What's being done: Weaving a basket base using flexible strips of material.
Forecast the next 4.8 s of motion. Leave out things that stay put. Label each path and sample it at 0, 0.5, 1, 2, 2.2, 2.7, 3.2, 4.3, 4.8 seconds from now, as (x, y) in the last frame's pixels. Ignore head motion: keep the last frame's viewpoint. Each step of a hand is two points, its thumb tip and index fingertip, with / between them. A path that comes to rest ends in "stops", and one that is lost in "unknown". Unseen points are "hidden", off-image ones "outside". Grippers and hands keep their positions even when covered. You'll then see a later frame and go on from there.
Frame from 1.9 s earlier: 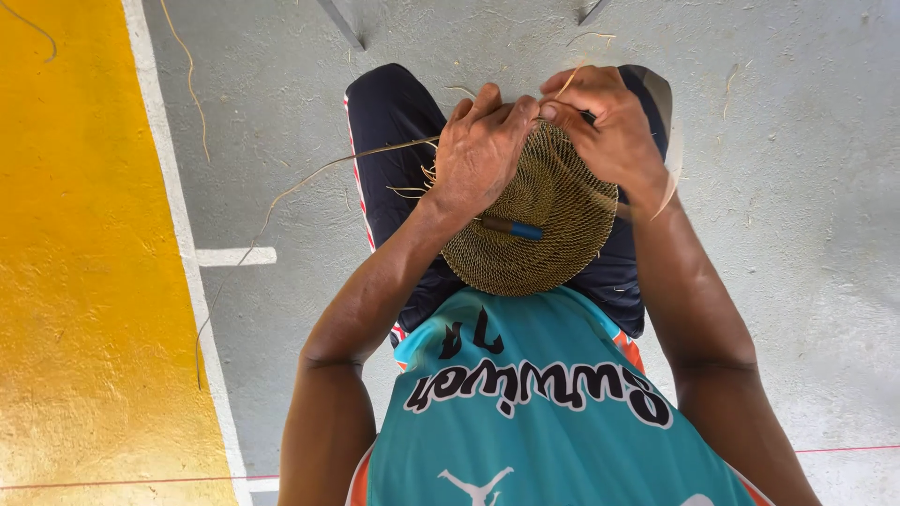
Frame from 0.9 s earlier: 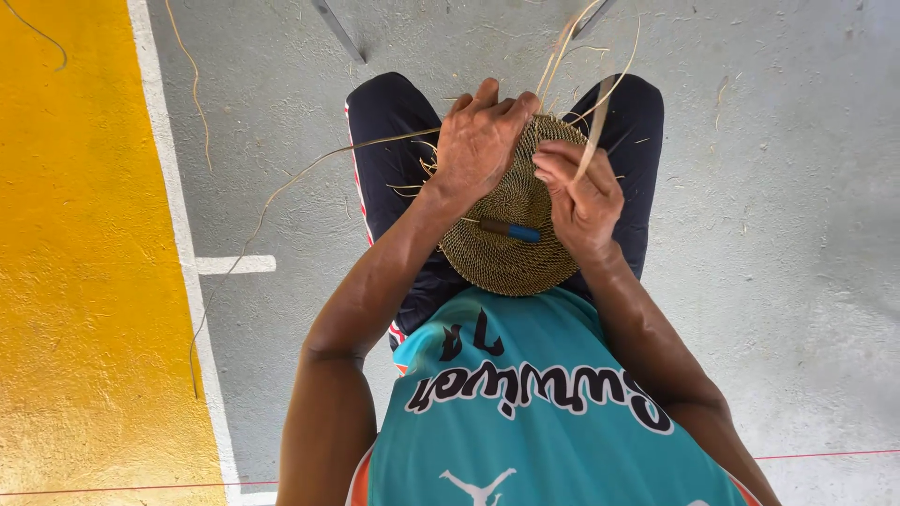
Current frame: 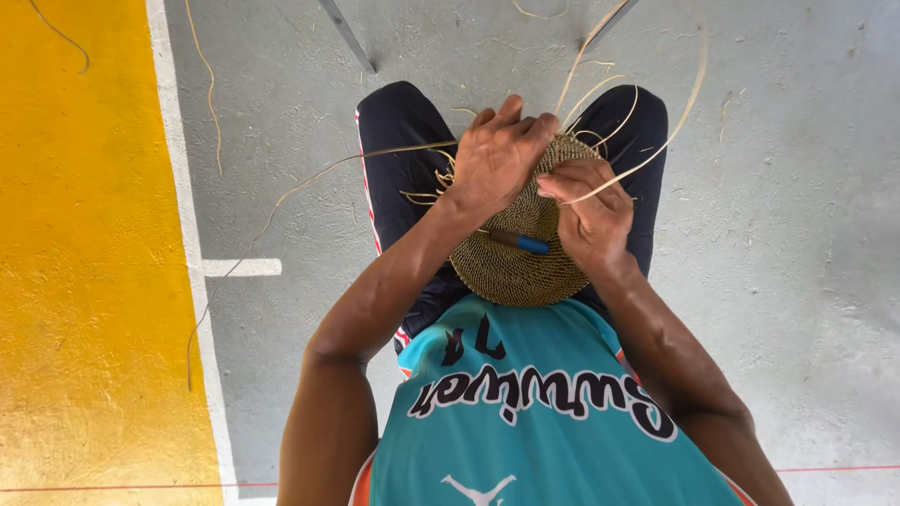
pale flexible weaving strip: (689, 105) (555, 94) (555, 89) (616, 95) (571, 82) (557, 63) (594, 228) (668, 175) (657, 160)
long thin core strip: (302, 184) (310, 178) (312, 174) (308, 174) (309, 172) (311, 134) (281, 176) (289, 167) (288, 166)
left hand: (541, 139)/(541, 128) (525, 139)/(526, 126) (537, 133)/(534, 123) (536, 156)/(546, 121) (533, 133)/(538, 118) (531, 120)/(557, 102) (532, 131)/(553, 114) (534, 132)/(554, 92) (534, 125)/(550, 98)
right hand: (555, 174)/(544, 171) (540, 243)/(558, 188) (539, 163)/(537, 145) (588, 162)/(584, 163) (607, 35)/(589, 38) (567, 130)/(582, 121) (613, 231)/(610, 238) (559, 106)/(563, 101) (609, 88)/(619, 66)

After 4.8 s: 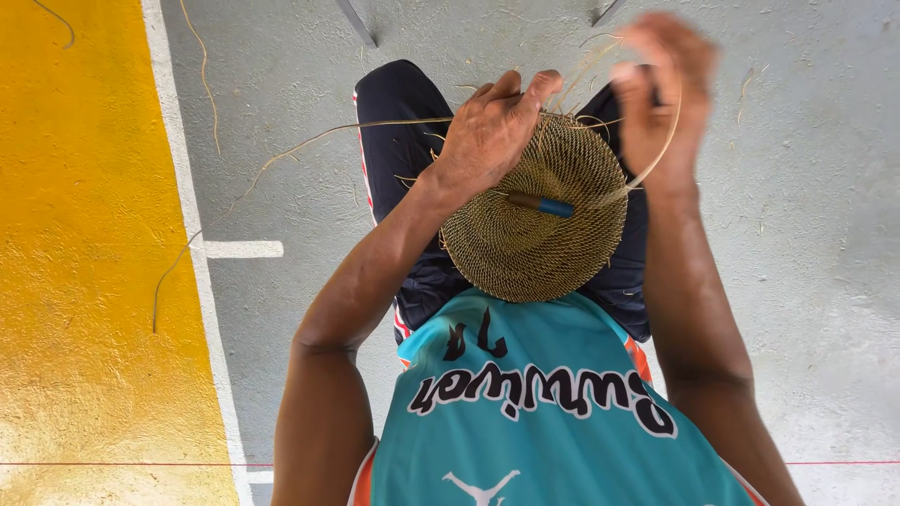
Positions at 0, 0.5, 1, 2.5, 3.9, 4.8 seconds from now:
pale flexible weaving strip: (667, 141) (655, 143) (665, 142) (560, 186) (599, 216) (639, 11)
long thin core strip: (277, 157) (297, 155) (292, 158) (278, 144) (274, 167) (269, 156)
left hand: (535, 105)/(551, 76) (546, 118)/(554, 84) (550, 123)/(548, 112) (543, 119)/(567, 104) (540, 117)/(551, 107) (541, 123)/(566, 105)
right hand: (615, 63)/(626, 39) (576, 124)/(591, 117) (579, 129)/(591, 126) (561, 227)/(548, 228) (748, 183)/(743, 145) (574, 79)/(575, 79)

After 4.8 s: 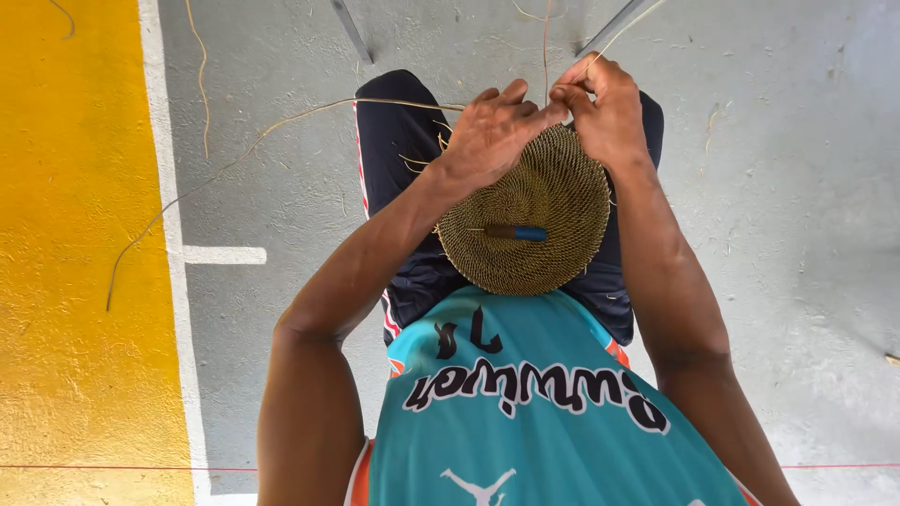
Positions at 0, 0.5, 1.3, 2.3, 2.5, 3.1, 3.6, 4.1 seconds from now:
pale flexible weaving strip: (626, 28) (548, 60) (550, 33) (637, 158) (712, 147) (595, 100) (627, 149) (668, 137)
long thin core strip: (263, 134) (269, 141) (262, 150) (272, 145) (272, 143) (268, 147) (272, 138) (276, 148)
left hand: (533, 125)/(557, 109) (537, 121)/(555, 110) (533, 118)/(549, 100) (525, 113)/(545, 88) (523, 116)/(544, 83) (531, 119)/(537, 105) (529, 124)/(532, 114) (527, 125)/(547, 113)
right hand: (564, 86)/(565, 86) (539, 137)/(547, 123) (552, 136)/(540, 134) (561, 81)/(564, 77) (550, 89)/(552, 86) (577, 88)/(567, 85) (560, 112)/(565, 109) (568, 128)/(563, 104)

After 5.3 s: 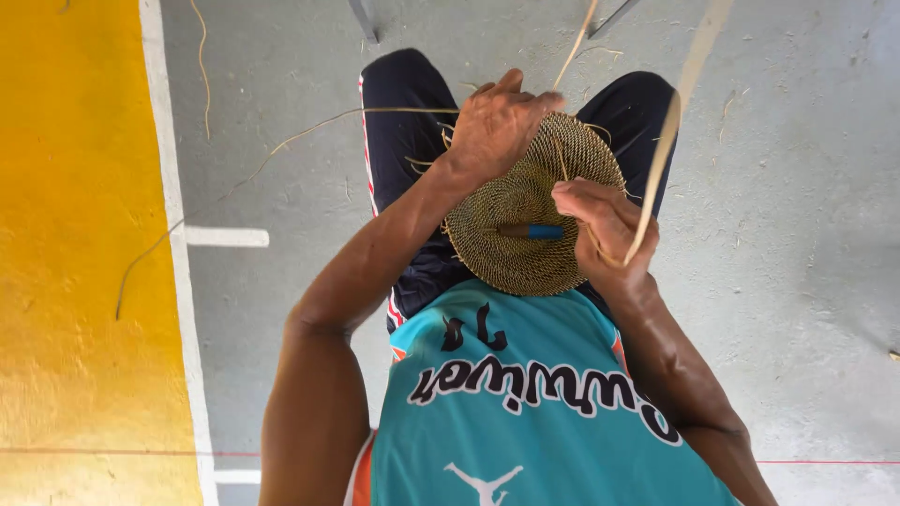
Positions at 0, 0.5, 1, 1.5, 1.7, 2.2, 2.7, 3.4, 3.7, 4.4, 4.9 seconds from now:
pale flexible weaving strip: (668, 134) (584, 104) (795, 231) (764, 234) (769, 232) (777, 232) (767, 230) (662, 299) (647, 284) (596, 240) (604, 55)
long thin core strip: (277, 149) (285, 116) (302, 117) (302, 118) (309, 103) (298, 68) (299, 106) (314, 107) (315, 118) (289, 125) (289, 127)
left hand: (541, 112)/(553, 99) (574, 140)/(581, 121) (559, 141)/(546, 123) (562, 139)/(531, 109) (556, 138)/(533, 116) (560, 147)/(537, 108) (553, 139)/(524, 105) (565, 124)/(567, 113) (571, 129)/(560, 121) (555, 129)/(566, 120) (557, 130)/(578, 119)
right hand: (577, 199)/(564, 193) (617, 140)/(630, 117) (594, 140)/(604, 138) (594, 140)/(604, 138) (594, 143)/(602, 130) (592, 143)/(589, 132) (585, 143)/(583, 130) (575, 160)/(613, 130) (566, 156)/(581, 144) (590, 125)/(597, 124) (586, 103)/(595, 98)

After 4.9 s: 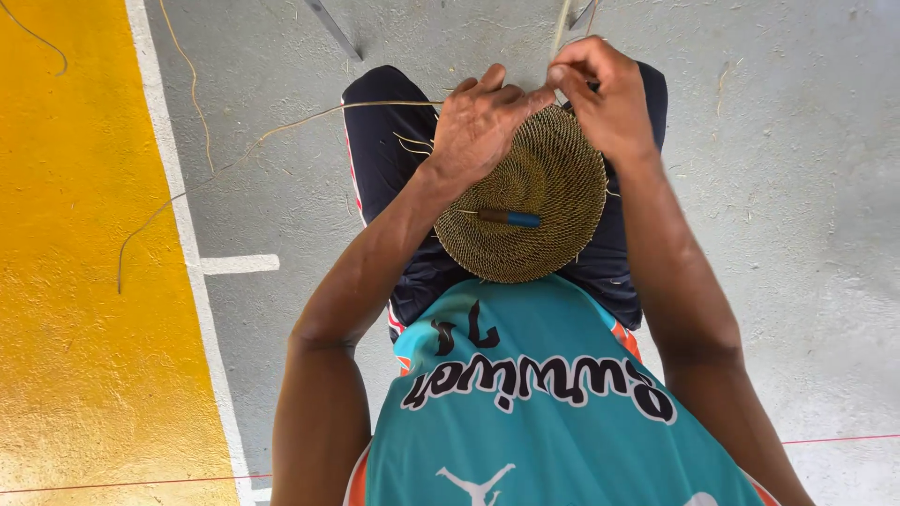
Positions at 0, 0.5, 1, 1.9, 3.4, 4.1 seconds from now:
pale flexible weaving strip: (562, 25) (527, 39) (529, 196) (667, 218) (667, 173) (679, 119)
long thin core strip: (262, 139) (262, 148) (252, 148) (273, 128) (281, 126) (285, 135)
left hand: (526, 108)/(545, 94) (518, 96)/(533, 80) (515, 90)/(536, 72) (522, 92)/(534, 65) (525, 89)/(527, 81) (530, 97)/(542, 77)
right hand: (552, 77)/(559, 71) (523, 106)/(529, 97) (636, 282)/(579, 256) (552, 59)/(552, 54) (661, 43)/(690, 4) (565, 52)/(563, 58)

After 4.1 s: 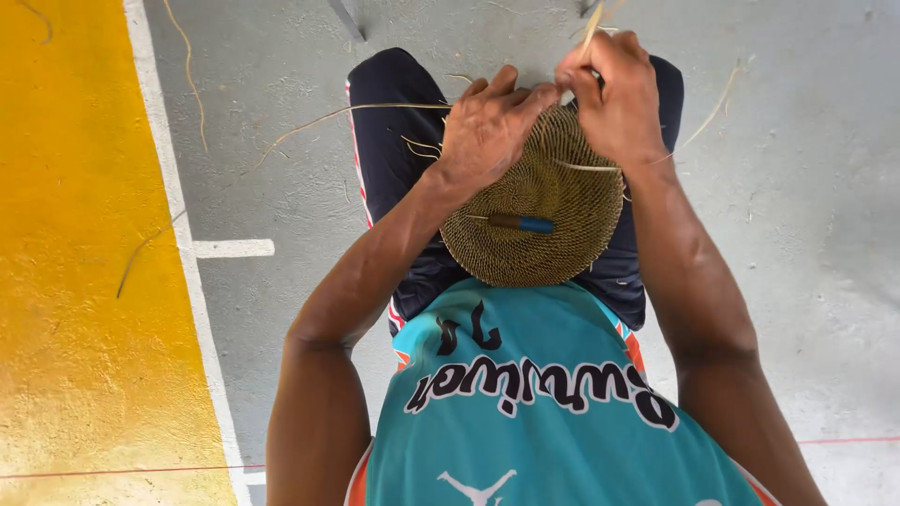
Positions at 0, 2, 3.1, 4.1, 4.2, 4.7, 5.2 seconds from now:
pale flexible weaving strip: (689, 141) hidden (610, 18) (675, 74) outside (543, 33) (584, 213)
long thin core strip: (278, 139) (273, 152) (284, 167) (276, 162) (275, 160) (282, 177) (272, 181)
left hand: (537, 109)/(550, 90) (522, 113)/(551, 96) (515, 100)/(520, 87) (524, 115)/(541, 97) (524, 116)/(545, 102) (518, 113)/(532, 97) (523, 105)/(539, 96)

